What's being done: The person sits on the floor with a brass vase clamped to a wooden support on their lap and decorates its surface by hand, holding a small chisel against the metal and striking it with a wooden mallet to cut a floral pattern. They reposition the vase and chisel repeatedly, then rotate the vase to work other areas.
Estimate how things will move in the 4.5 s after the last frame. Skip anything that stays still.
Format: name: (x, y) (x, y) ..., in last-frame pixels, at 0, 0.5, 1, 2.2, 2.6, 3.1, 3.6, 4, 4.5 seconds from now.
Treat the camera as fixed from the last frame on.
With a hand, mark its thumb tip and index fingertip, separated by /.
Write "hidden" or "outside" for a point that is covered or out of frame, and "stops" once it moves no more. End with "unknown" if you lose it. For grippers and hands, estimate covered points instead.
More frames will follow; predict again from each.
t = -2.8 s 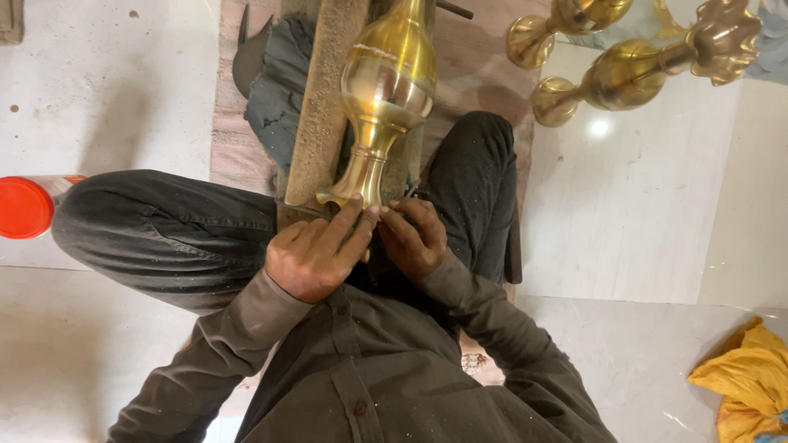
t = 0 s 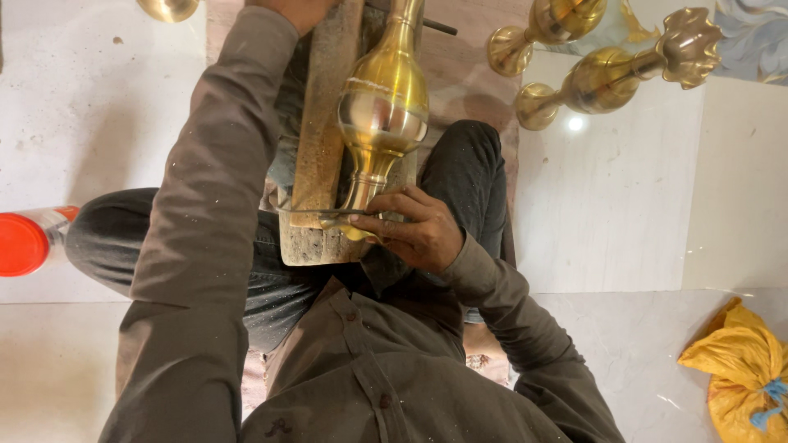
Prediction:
brass vase with fluted rim: (383, 108) (369, 133) (365, 100) (368, 133) (368, 142) (365, 105) (365, 105) (365, 105) (367, 130)
small wooden-handled chisel: hidden hidden hidden (454, 178) (444, 167) (430, 138) (432, 148) (435, 122) (425, 114)
worn wooden plank: hidden (309, 130) (287, 28) stops
thin dark cord loop: (323, 212) (330, 240) hidden (303, 224) stops
right hand: (373, 241)/(353, 221) (395, 282)/(367, 264) (370, 231)/(374, 209) (458, 168)/(441, 165) (437, 168)/(433, 158) (410, 143)/(404, 131) (408, 155)/(403, 141) (408, 124)/(403, 113) (398, 118)/(392, 111)

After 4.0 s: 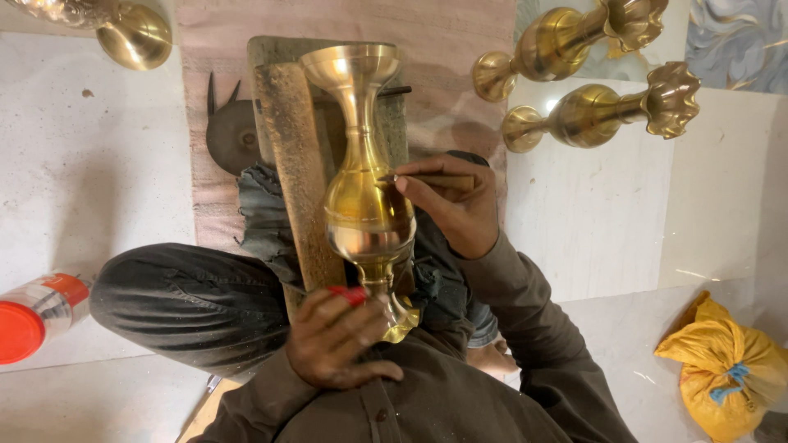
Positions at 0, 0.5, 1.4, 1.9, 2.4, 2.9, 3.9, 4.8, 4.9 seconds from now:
small wooden-handled chisel: (431, 181) (420, 172) (416, 179) (417, 191) (420, 209) (421, 226) (422, 255) (420, 225) (420, 226)
left hand: (404, 366)/(390, 307) (419, 336)/(420, 318) (418, 335)/(418, 317) (417, 334)/(418, 316) (416, 333)/(417, 315) (414, 330)/(415, 313) (413, 325)/(408, 312) (415, 324)/(414, 309) (415, 325)/(413, 309)
right hand: (404, 184)/(399, 171) (394, 177)/(387, 169) (391, 183)/(384, 175) (393, 191)/(386, 184) (394, 207)/(388, 195) (394, 222)/(390, 207) (393, 248)/(391, 239) (392, 222)/(388, 207) (391, 223)/(388, 208)

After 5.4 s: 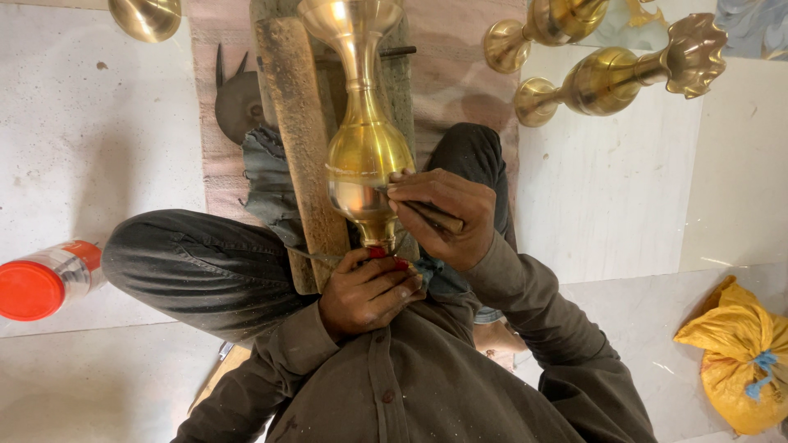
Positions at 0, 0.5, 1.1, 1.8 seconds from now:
small wooden-handled chisel: (425, 210) (428, 231) (429, 247) (426, 250)
right hand: (396, 206)/(395, 192) (394, 223)/(396, 209) (392, 232)/(396, 223) (401, 236)/(403, 226)

